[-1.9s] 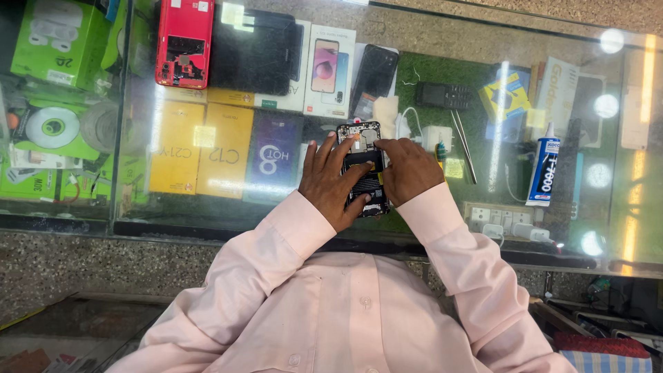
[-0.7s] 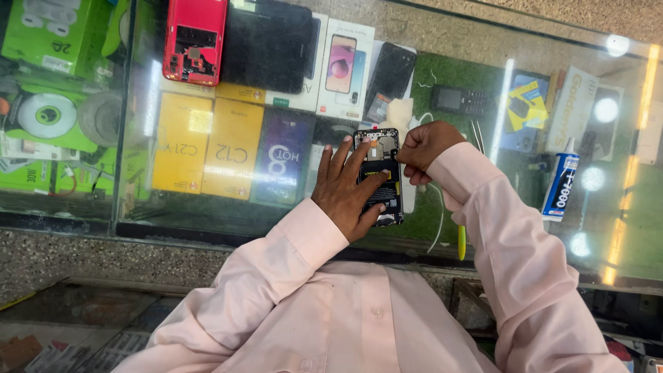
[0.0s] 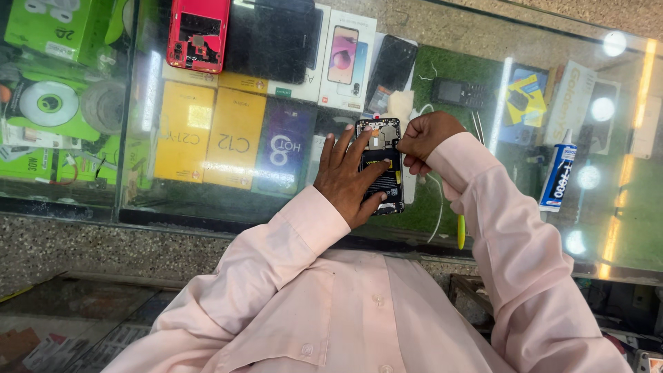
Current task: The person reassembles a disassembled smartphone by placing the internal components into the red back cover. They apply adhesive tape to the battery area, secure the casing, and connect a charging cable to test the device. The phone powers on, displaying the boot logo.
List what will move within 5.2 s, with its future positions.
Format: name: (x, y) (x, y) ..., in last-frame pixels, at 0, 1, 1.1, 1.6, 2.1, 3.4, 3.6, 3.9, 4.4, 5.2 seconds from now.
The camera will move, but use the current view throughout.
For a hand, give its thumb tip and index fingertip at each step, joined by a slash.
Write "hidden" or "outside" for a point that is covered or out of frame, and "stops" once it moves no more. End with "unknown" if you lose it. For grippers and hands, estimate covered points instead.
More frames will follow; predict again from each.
opened black smartphone with exposed battery: (380, 167) (382, 164) (382, 165) (383, 162) (381, 160) (381, 162) (381, 162) (381, 161) (384, 164) (425, 215)
left hand: (382, 197)/(385, 165) (383, 196)/(383, 166) (383, 196)/(383, 167) (375, 197)/(376, 167) (370, 197)/(372, 169) (370, 200)/(372, 171) (370, 200)/(371, 173) (360, 190)/(369, 170) (355, 184)/(358, 154) (378, 211)/(378, 179)
right hand: (399, 145)/(405, 153) (405, 142)/(407, 151) (402, 143)/(406, 153) (405, 141)/(409, 149) (378, 143)/(391, 135) (415, 170)/(411, 162) (403, 197)/(397, 171) (374, 201)/(396, 170) (372, 200)/(400, 176) (437, 259)/(444, 228)

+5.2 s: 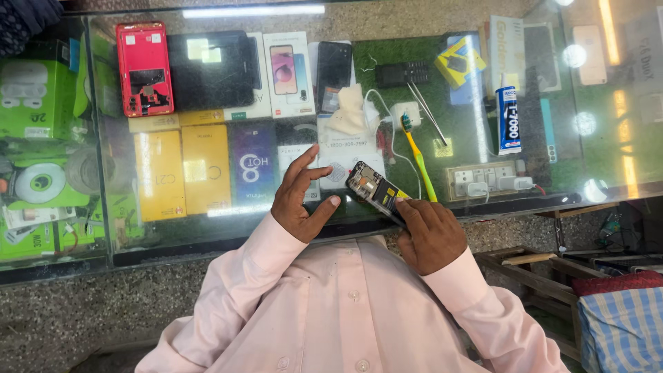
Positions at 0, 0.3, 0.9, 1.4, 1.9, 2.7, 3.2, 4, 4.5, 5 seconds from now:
opened black smartphone with exposed battery: (381, 193) (383, 178) (332, 177) (331, 175) (334, 182) stops
left hand: (335, 200)/(329, 171) (339, 192)/(328, 157) (306, 153)/(309, 155) (307, 151)/(307, 149) (312, 146)/(312, 148) (330, 150)/(321, 151) stops
right hand: (405, 231)/(400, 199) (406, 194)/(407, 185) (351, 196)/(356, 187) (348, 197)/(353, 191) (363, 192)/(353, 186) stops

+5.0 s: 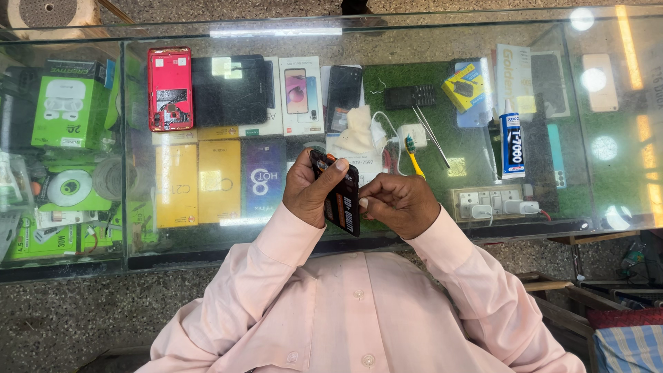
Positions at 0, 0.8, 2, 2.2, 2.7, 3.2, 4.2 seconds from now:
opened black smartphone with exposed battery: (340, 194) (337, 193) (335, 179) (335, 180) (338, 174) (345, 159) (338, 183)
left hand: (340, 163)/(331, 162) (340, 163)/(332, 160) (329, 146)/(325, 147) (328, 145)/(324, 148) (325, 144)/(326, 139) (368, 198)/(350, 147) (344, 196)/(335, 157)
right hand: (369, 202)/(362, 203) (367, 203)/(362, 203) (360, 203)/(367, 193) (360, 204)/(367, 196) (368, 196)/(375, 191) (375, 189)/(375, 184) (374, 194)/(370, 192)

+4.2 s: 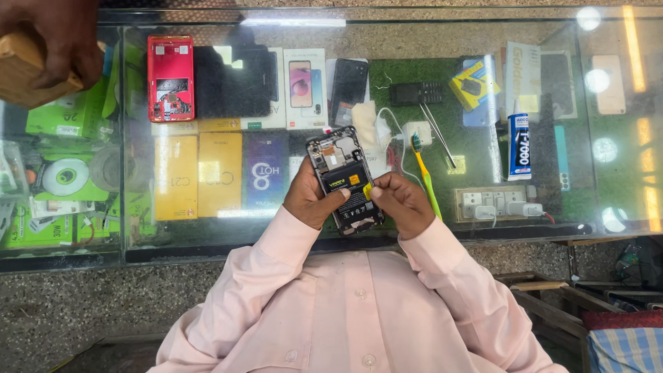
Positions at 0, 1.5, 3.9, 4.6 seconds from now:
left hand: (345, 193)/(337, 153) (237, 148)/(203, 132) (50, 52)/outside (194, 125)/(139, 107)
right hand: (374, 191)/(370, 189) (361, 187)/(371, 184) (563, 134)/(580, 119) (410, 225)/(407, 235)

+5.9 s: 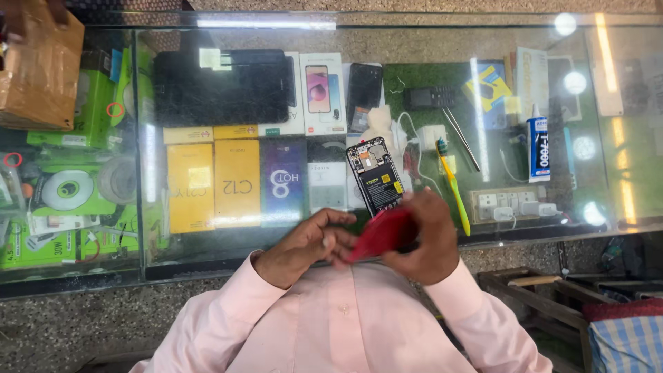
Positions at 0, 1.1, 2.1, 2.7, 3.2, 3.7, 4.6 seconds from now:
red phone back cover: (383, 234) (421, 170) (430, 155) stops
left hand: (333, 238)/(352, 222) (326, 211)/(319, 190) (350, 233)/(359, 218) (353, 234)/(363, 216) (356, 237)/(365, 215) (364, 278)/(387, 233) (333, 221)/(332, 207)
right hand: (383, 243)/(410, 200) (408, 185)/(411, 160) (402, 217)/(392, 206) (385, 226)/(374, 212) (399, 215)/(392, 205) (381, 232)/(385, 224) (449, 204)/(452, 204)

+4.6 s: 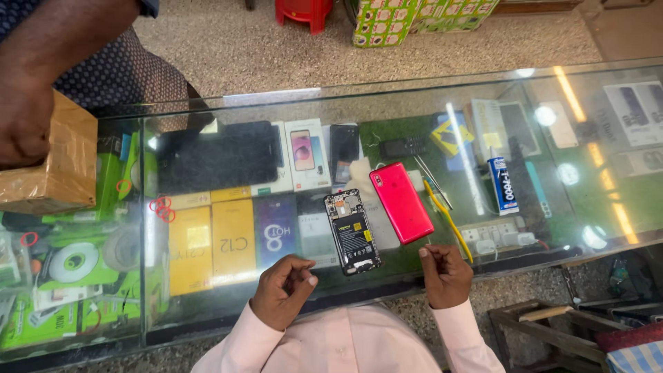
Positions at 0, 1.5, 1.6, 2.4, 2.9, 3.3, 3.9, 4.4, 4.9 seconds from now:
left hand: (315, 278)/(313, 265) (319, 285)/(314, 274) (319, 284)/(314, 273) (320, 283)/(315, 272) (320, 283)/(314, 271) (319, 282)/(313, 270) (301, 272)/(296, 264) (122, 290)/(113, 287) (144, 251)/(126, 235)
right hand: (424, 249)/(428, 248) (438, 227)/(448, 228) (438, 227)/(452, 226) (444, 232)/(451, 232) (442, 232)/(447, 233) (439, 240)/(445, 240) (434, 243)/(442, 245) (433, 242)/(441, 245) (410, 251)/(426, 248)

